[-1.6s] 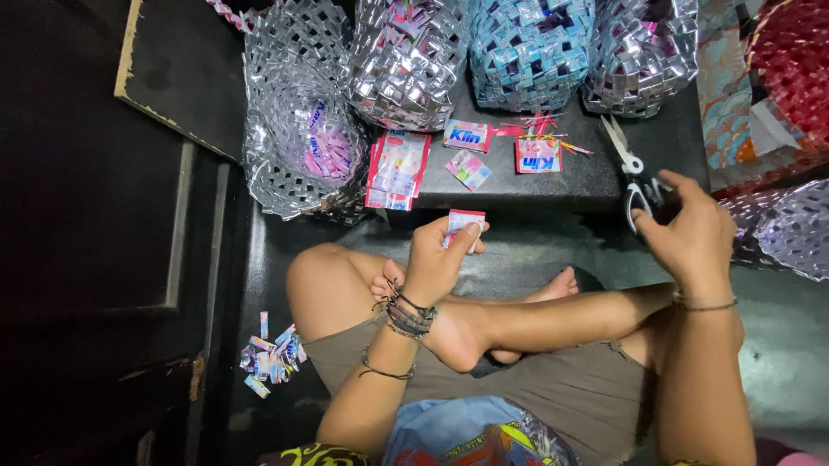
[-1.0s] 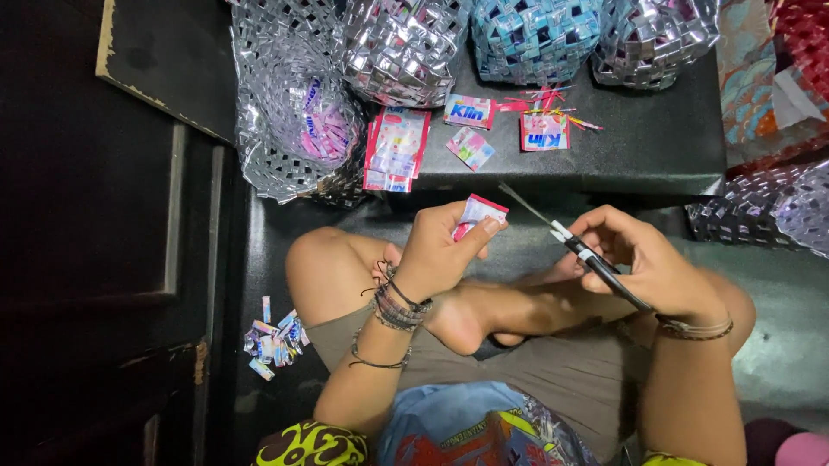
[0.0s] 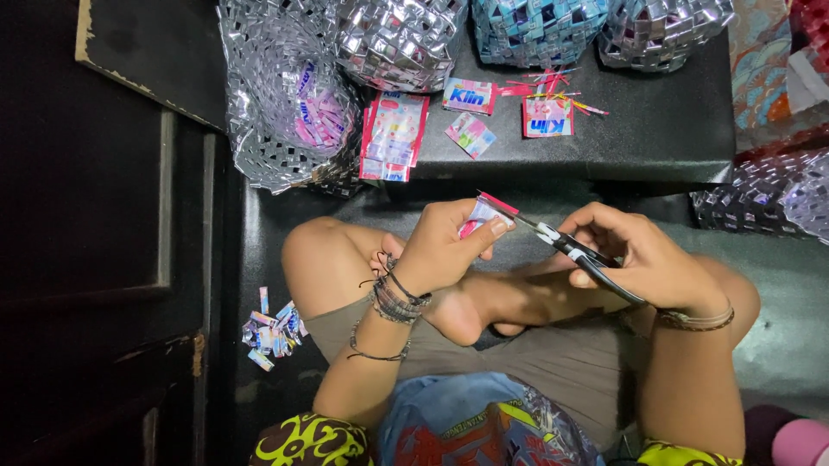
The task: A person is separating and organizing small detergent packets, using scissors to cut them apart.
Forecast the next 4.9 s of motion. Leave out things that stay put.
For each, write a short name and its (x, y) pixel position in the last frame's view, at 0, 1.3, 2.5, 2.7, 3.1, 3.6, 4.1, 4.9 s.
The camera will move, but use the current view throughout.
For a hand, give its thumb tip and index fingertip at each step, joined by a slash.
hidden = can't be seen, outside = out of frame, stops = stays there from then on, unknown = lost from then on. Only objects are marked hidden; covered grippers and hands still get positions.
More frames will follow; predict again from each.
black and white scissors: (560, 241) (665, 142) (653, 135) stops
pink and green sachet piece with red edge: (488, 216) (488, 166) (493, 212) (491, 218) (492, 221) (495, 213) (484, 132) (473, 94)
left hand: (501, 229)/(503, 229) (499, 171)/(506, 167) (493, 228)/(508, 215) (493, 232)/(509, 221) (500, 235)/(510, 223) (492, 218)/(489, 195) (421, 174)/(432, 164) (430, 201)/(430, 202)
right hand: (573, 288)/(563, 242) (666, 184)/(700, 153) (519, 209)/(517, 216) (518, 207)/(505, 220) (501, 201)/(498, 221) (506, 200)/(516, 203) (506, 129)/(515, 129) (491, 83)/(497, 79)

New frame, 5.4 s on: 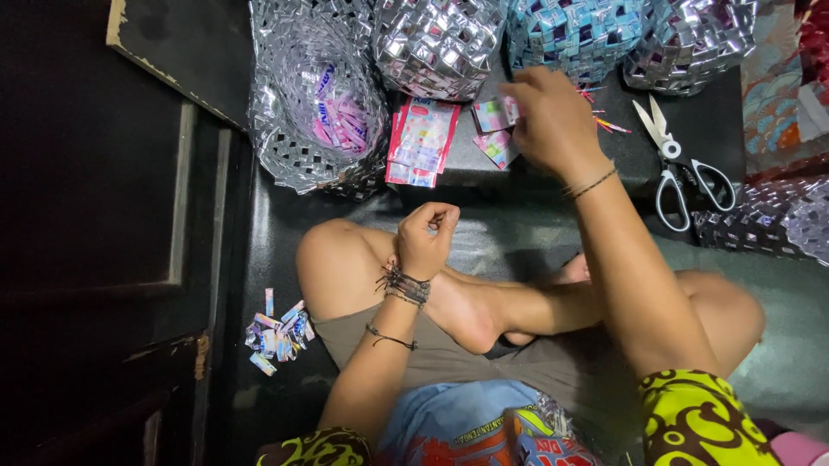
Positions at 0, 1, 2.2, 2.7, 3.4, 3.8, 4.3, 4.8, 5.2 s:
small pink and green sachet piece: (496, 148) (490, 145) (510, 164) (539, 182) (467, 216) (460, 234) (471, 229) (489, 191) (478, 189)
pink Klin detergent packet: (582, 133) (582, 133) (582, 133) (582, 133) (568, 130) (573, 138) (598, 142) (533, 179) (521, 167)
left hand: (455, 213)/(454, 214) (470, 221)/(465, 218) (487, 172)/(507, 134) (512, 198)/(490, 169) (471, 202)/(473, 189) (465, 220)/(469, 213) (476, 214)/(482, 206) (511, 181)/(509, 177) (498, 172)/(497, 183)
right hand: (527, 119)/(506, 87) (501, 181)/(497, 155) (507, 190)/(510, 162) (547, 199)/(544, 185) (528, 159)/(562, 119) (576, 148)/(578, 140) (600, 160)/(601, 160) (535, 199)/(531, 200) (547, 207)/(558, 197)

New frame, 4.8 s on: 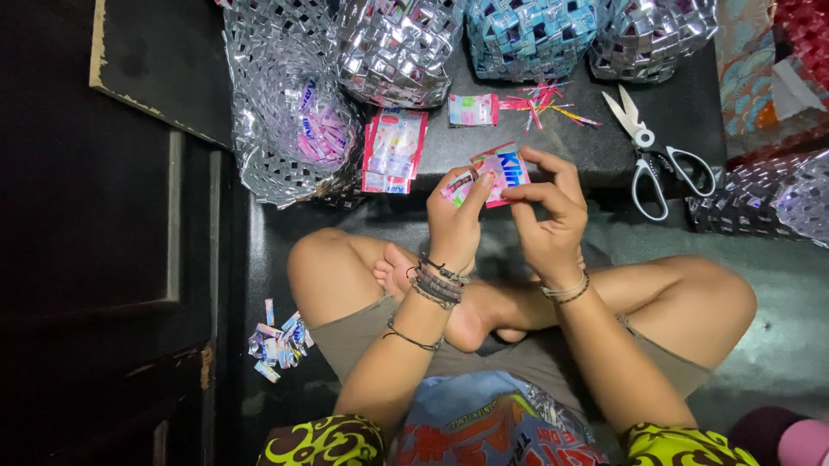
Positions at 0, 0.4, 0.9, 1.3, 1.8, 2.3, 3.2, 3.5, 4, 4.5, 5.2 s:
small pink and green sachet piece: (460, 188) (442, 187) (456, 209) (496, 222) (502, 200) (524, 194) (535, 212) (522, 206) (492, 215) (489, 220) (495, 210)
pink Klin detergent packet: (500, 173) (484, 162) (497, 187) (455, 179) (484, 196) (492, 199) (489, 210) (484, 208) (492, 213) (490, 215) (493, 199)
left hand: (486, 177)/(486, 173) (468, 169)/(469, 180) (484, 192)/(480, 197) (441, 182)/(439, 190) (469, 197)/(469, 194) (470, 203)/(473, 195) (471, 211)/(470, 200) (467, 208)/(467, 206) (467, 211)/(480, 208) (470, 214)/(482, 206) (471, 214)/(475, 201)
right hand: (508, 193)/(502, 194) (520, 200)/(531, 189) (476, 226)/(482, 210) (514, 222)/(515, 218) (513, 204)/(522, 201) (533, 201)/(539, 200) (560, 201)/(556, 154) (538, 206)/(533, 150) (513, 200)/(493, 149) (502, 201)/(490, 152) (502, 216)/(513, 191)

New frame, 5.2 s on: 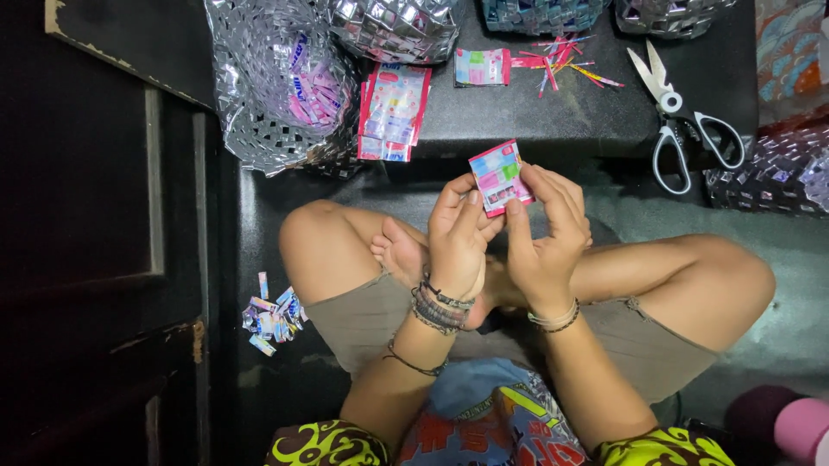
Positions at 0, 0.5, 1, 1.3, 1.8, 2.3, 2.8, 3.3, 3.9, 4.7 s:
left hand: (475, 191)/(479, 177) (475, 194)/(476, 178) (469, 192)/(476, 181) (471, 192)/(478, 185) (472, 188)/(480, 181) (474, 188)/(480, 180) (473, 187)/(479, 179) (477, 185)/(478, 168) (465, 173)/(476, 158) (480, 179)/(478, 163)

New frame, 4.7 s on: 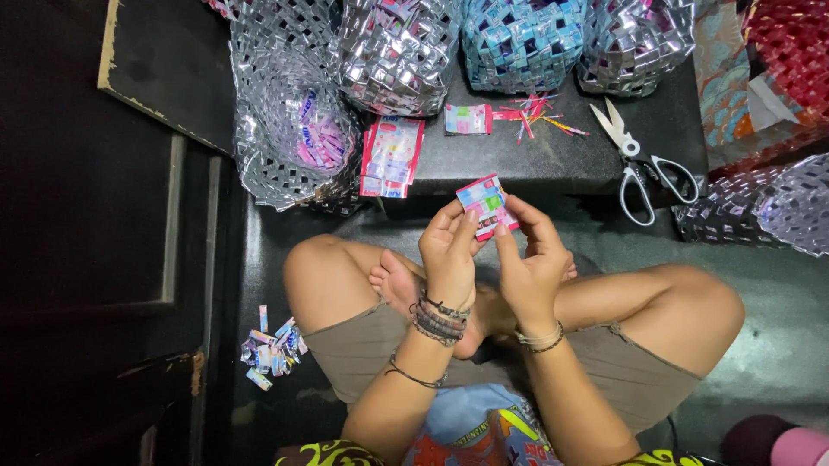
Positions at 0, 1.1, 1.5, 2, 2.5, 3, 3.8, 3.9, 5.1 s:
black and white scissors: (633, 155) (633, 155) (635, 155) (567, 250) (526, 255) (526, 255) (528, 256) stops
small pink and green sachet piece: (488, 214) (476, 207) (481, 208) (479, 201) (466, 200) (470, 203) (477, 210) (478, 210) (489, 215)
pink Klin detergent packet: (486, 205) (473, 201) (477, 202) (475, 195) (464, 193) (468, 197) (474, 204) (474, 204) (488, 209)
left hand: (473, 209)/(470, 196) (468, 205)/(470, 200) (473, 202)/(474, 197) (479, 186)/(473, 204) (464, 185)/(460, 205) (470, 189)/(466, 206) (474, 196)/(471, 205) (475, 197)/(471, 206) (485, 204)/(481, 200)
right hand: (496, 227)/(507, 200) (591, 201)/(599, 185) (638, 195)/(663, 162) (562, 286)/(569, 236) (523, 292)/(520, 244) (525, 290)/(521, 246) (529, 288)/(523, 247) (529, 288)/(523, 247) (528, 281)/(526, 240)

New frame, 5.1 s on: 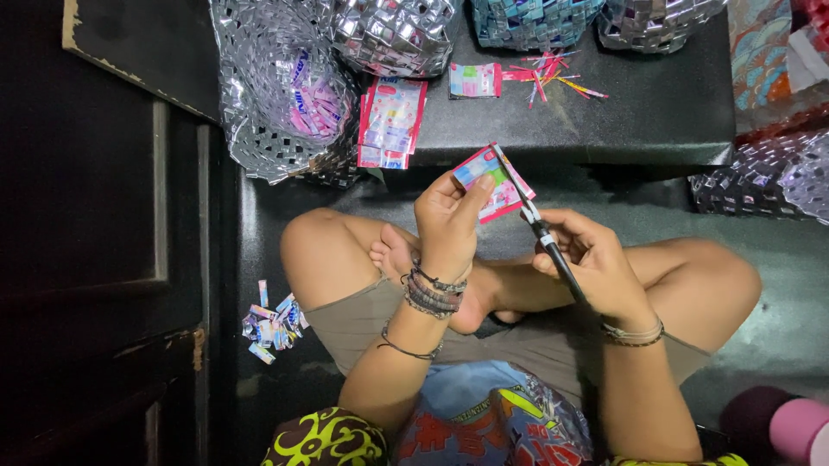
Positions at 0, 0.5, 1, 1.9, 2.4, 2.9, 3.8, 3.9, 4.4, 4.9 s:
black and white scissors: (540, 229) (544, 192) (556, 172) (637, 113) (630, 114) stops
small pink and green sachet piece: (494, 189) (504, 157) (518, 136) (497, 131) (489, 174) (492, 189) (489, 200) (490, 199) (489, 197) (510, 100)
pink Klin detergent packet: (492, 183) (503, 150) (516, 129) (494, 124) (488, 164) (489, 177) (492, 188) (492, 188) (487, 188) (450, 132)
left hand: (489, 177)/(485, 172) (498, 145)/(496, 148) (514, 125)/(509, 134) (477, 124)/(489, 131) (486, 163)/(475, 183) (486, 176)/(486, 184) (477, 183)/(487, 189) (479, 185)/(485, 189) (474, 170)/(482, 175) (438, 139)/(441, 146)
right hand: (533, 259)/(532, 215) (536, 225)/(538, 186) (549, 201)/(550, 170) (612, 155)/(628, 128) (501, 171)/(503, 172) (494, 175)/(504, 160) (504, 192)/(511, 193) (499, 193)/(506, 190) (491, 193)/(497, 189) (525, 106)/(524, 82)

